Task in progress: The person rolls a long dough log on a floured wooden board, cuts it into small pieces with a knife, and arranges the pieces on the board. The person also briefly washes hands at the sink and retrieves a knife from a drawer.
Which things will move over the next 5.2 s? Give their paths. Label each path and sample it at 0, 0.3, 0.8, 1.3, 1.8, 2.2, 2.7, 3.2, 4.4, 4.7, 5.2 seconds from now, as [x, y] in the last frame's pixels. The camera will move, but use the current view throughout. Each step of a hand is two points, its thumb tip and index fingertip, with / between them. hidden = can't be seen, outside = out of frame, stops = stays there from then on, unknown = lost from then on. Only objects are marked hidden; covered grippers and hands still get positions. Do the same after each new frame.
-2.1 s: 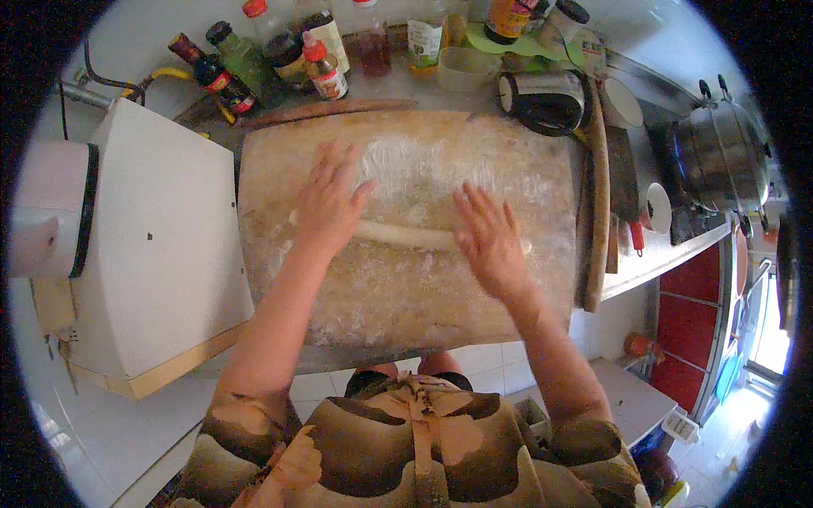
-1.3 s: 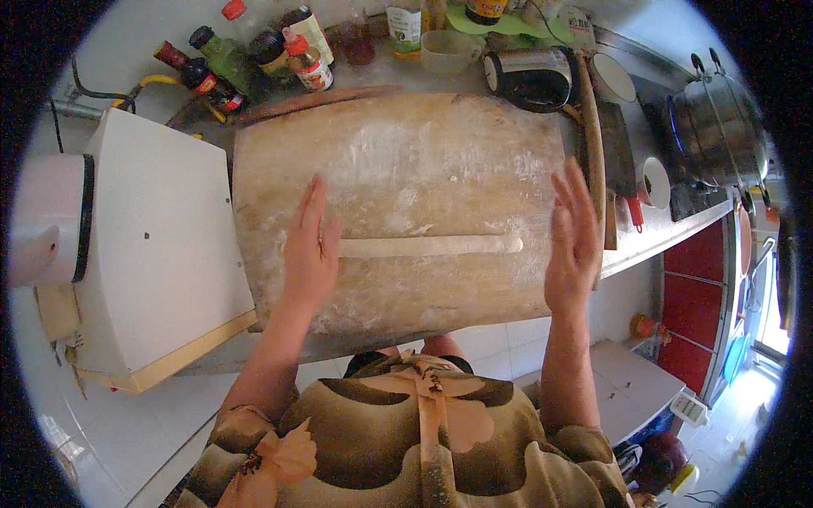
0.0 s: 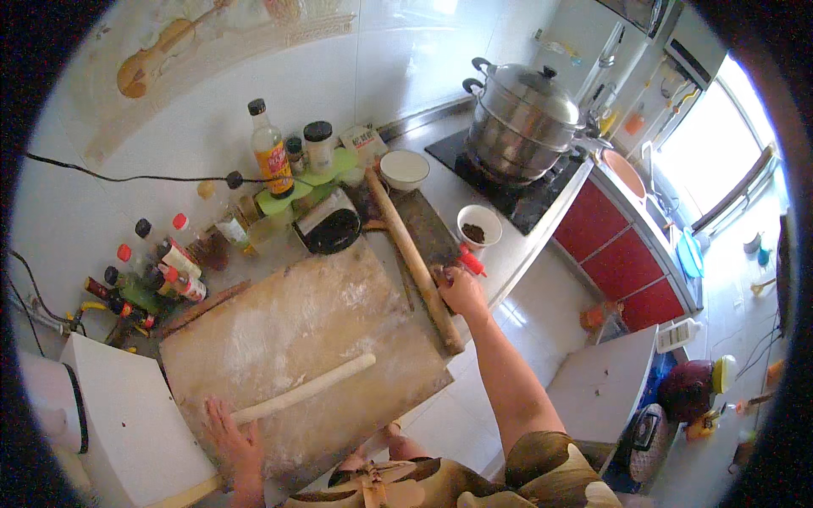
long white dough log: [302, 392] [302, 392] [302, 392] [302, 392] [302, 392] [307, 389] [303, 388] [285, 406] [283, 393] [283, 401] [247, 434]
cleaver with dark handle: [428, 232] [425, 233] [432, 237] [412, 311] [389, 313] [413, 333] [413, 332] [395, 317] [345, 338] [344, 336] [330, 333]
left hand: [250, 423]/[222, 401] [251, 428]/[220, 411] [250, 420]/[222, 401] [253, 425]/[225, 403] [251, 421]/[223, 401] [260, 421]/[233, 397] [251, 426]/[241, 412] [339, 382]/[330, 358] [335, 341]/[330, 330] [336, 344]/[328, 329] [319, 340]/[315, 329]
right hand: [443, 285]/[446, 273] [440, 284]/[449, 272] [434, 309]/[447, 299] [411, 391]/[424, 373] [394, 399]/[407, 382] [412, 410]/[423, 395] [424, 405]/[430, 392] [414, 382]/[425, 365] [390, 374]/[391, 363] [389, 370]/[397, 369] [376, 368]/[379, 361]

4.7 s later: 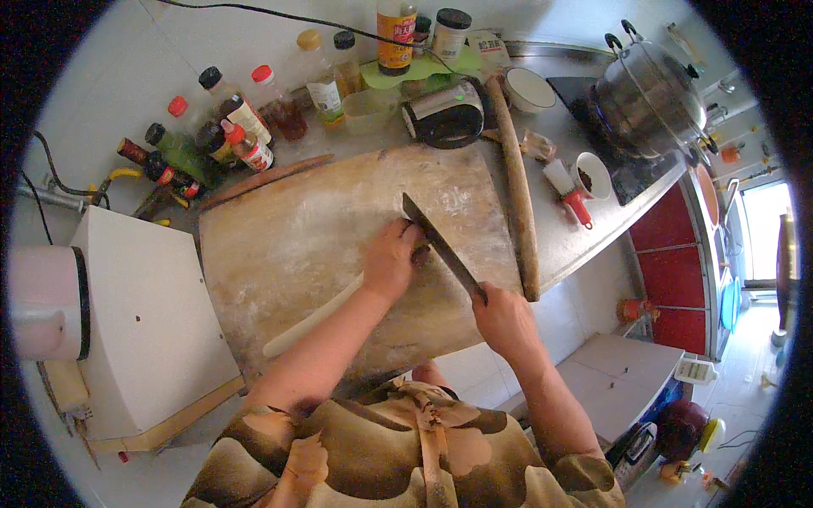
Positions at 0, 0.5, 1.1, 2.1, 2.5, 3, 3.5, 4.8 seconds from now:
long white dough log: [340, 300] [289, 331] [286, 334] [300, 324] [314, 317] [297, 327] [286, 334] [287, 332]
cleaver with dark handle: [441, 244] [430, 235] [424, 244] [414, 238] [418, 253] [416, 246] [407, 248] [391, 263]
left hand: [417, 248]/[415, 229] [401, 239]/[400, 226] [403, 239]/[400, 228] [402, 252]/[397, 239] [407, 260]/[406, 245] [392, 251]/[388, 239] [391, 250]/[390, 238] [375, 260]/[371, 247]
right hand: [474, 294]/[479, 295] [465, 289]/[467, 281] [463, 299]/[467, 288] [454, 290]/[458, 287] [461, 305]/[465, 307] [455, 300]/[458, 296] [445, 298]/[453, 299] [440, 312]/[443, 310]

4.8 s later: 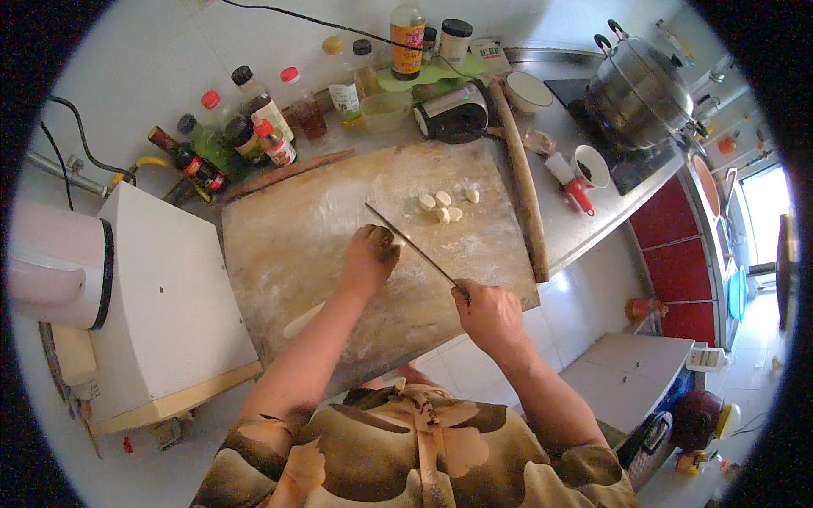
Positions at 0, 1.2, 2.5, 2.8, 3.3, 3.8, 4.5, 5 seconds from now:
long white dough log: [307, 317] [324, 311] [391, 249] [311, 318] [317, 317] [300, 320] [311, 318] [309, 320]
cleaver with dark handle: [412, 245] [413, 255] [417, 228] [403, 260] [413, 255] [397, 265] stops
left hand: [395, 248]/[391, 235] [404, 263]/[402, 250] [386, 255]/[383, 241] [394, 270]/[389, 255] [397, 278]/[391, 257] [379, 266]/[373, 251] [384, 277]/[380, 263] [384, 280]/[378, 261]
right hand: [459, 291]/[462, 290] [455, 303]/[462, 308] [445, 285]/[448, 288] [443, 311]/[448, 312] [449, 303]/[456, 306] [440, 314]/[446, 316] [437, 321]/[444, 324] [437, 315]/[444, 319]

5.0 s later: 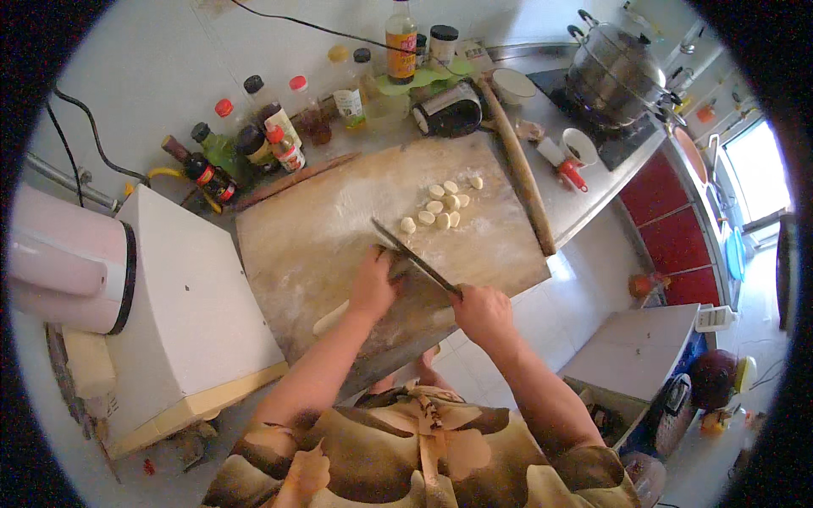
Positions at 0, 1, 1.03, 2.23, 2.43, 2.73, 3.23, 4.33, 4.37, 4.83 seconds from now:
long white dough log: [333, 316] [389, 260] [392, 262] [321, 317] [322, 316] [381, 270] [329, 319] [363, 278] [364, 279] [323, 322]
cleaver with dark handle: [414, 257] [401, 244] [400, 251] [397, 270] [391, 266] [397, 250] [402, 280] [396, 250] [398, 247] [391, 288]
left hand: [402, 271]/[395, 252] [392, 274]/[385, 260] [394, 275]/[387, 262] [381, 272]/[377, 259] [377, 268]/[372, 255] [378, 279]/[373, 266] [389, 288]/[383, 271] [372, 282]/[365, 269] [370, 283]/[364, 271] [378, 294]/[373, 278]
right hand: [458, 295]/[464, 300] [447, 290]/[455, 294] [447, 295]/[454, 299] [445, 314]/[452, 316] [433, 306]/[442, 310] [438, 297]/[445, 301] [443, 323]/[451, 327] [429, 299]/[438, 304] [430, 298]/[439, 302] [439, 332]/[446, 336]

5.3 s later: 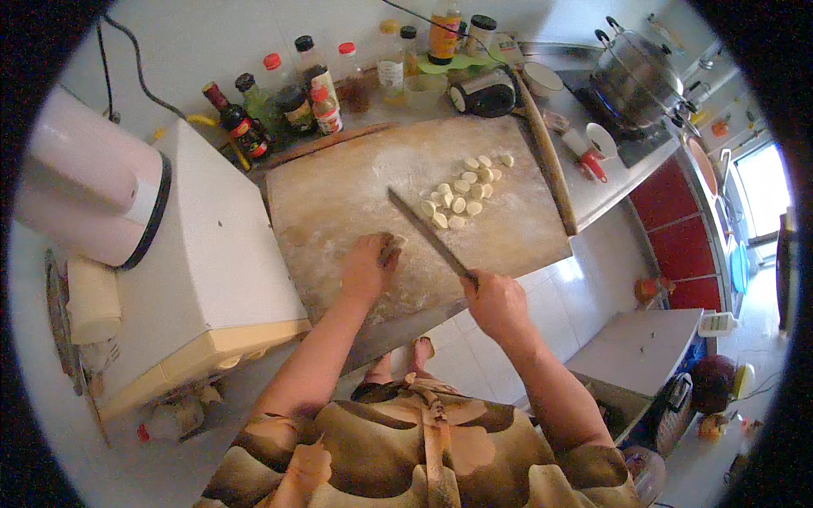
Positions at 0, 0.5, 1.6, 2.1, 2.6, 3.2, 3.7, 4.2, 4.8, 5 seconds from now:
long white dough log: [395, 244] hidden hidden [383, 255] [381, 255] [389, 264] [384, 271] [373, 265] [383, 273] [382, 276]
cleaver with dark handle: [429, 234] [415, 247] [434, 242] [403, 262] [404, 264] [403, 266] [409, 259] [397, 274] [393, 276] [396, 283]
left hand: [396, 254]/[390, 239] [394, 248]/[390, 237] [388, 274]/[383, 254] [383, 264]/[377, 249] [382, 265]/[378, 248] [392, 271]/[385, 260] [388, 277]/[380, 258] [381, 274]/[372, 263] [385, 285]/[378, 273] [387, 288]/[380, 276]
right hand: [466, 280]/[471, 286] [455, 292]/[462, 295] [461, 293]/[467, 297] [452, 305]/[458, 306] [452, 306]/[458, 304] [452, 309]/[457, 310] [452, 301]/[456, 304] [448, 314]/[454, 314] [444, 314]/[453, 318] [448, 323]/[453, 321]

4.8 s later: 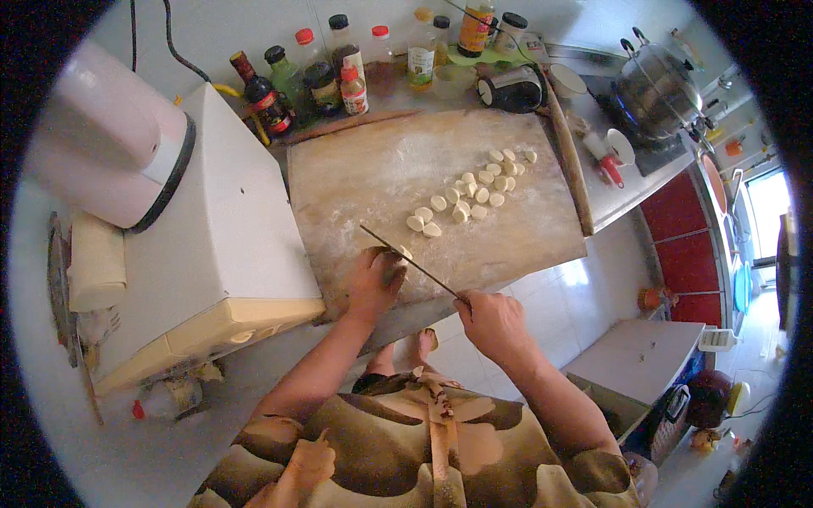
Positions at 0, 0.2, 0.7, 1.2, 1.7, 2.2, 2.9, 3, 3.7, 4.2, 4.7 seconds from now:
long white dough log: [398, 258] [396, 261] [384, 262] [382, 259] [385, 270] [381, 282] [368, 265] [367, 267] [369, 278] [374, 279] [367, 287]
cleaver with dark handle: [409, 260] [412, 268] [419, 252] [402, 265] [402, 271] [396, 276] [399, 282] [398, 283] [393, 256] [397, 287] [407, 276]
left hand: [398, 270]/[393, 257] [400, 273]/[395, 260] [386, 271]/[379, 255] [382, 268]/[374, 253] [386, 279]/[382, 267] [388, 288]/[382, 271] [374, 274]/[364, 261] [372, 275]/[361, 262] [372, 284]/[366, 268] [377, 288]/[374, 276] [370, 287]/[367, 276]
right hand: [459, 302]/[466, 307] [462, 311]/[466, 311] [460, 301]/[465, 300] [446, 309]/[452, 309] [452, 314]/[458, 315] [446, 317]/[455, 321] [451, 320]/[453, 315] [452, 320]/[454, 314] [440, 300]/[448, 302] [451, 324]/[454, 321] [452, 321]/[458, 320]

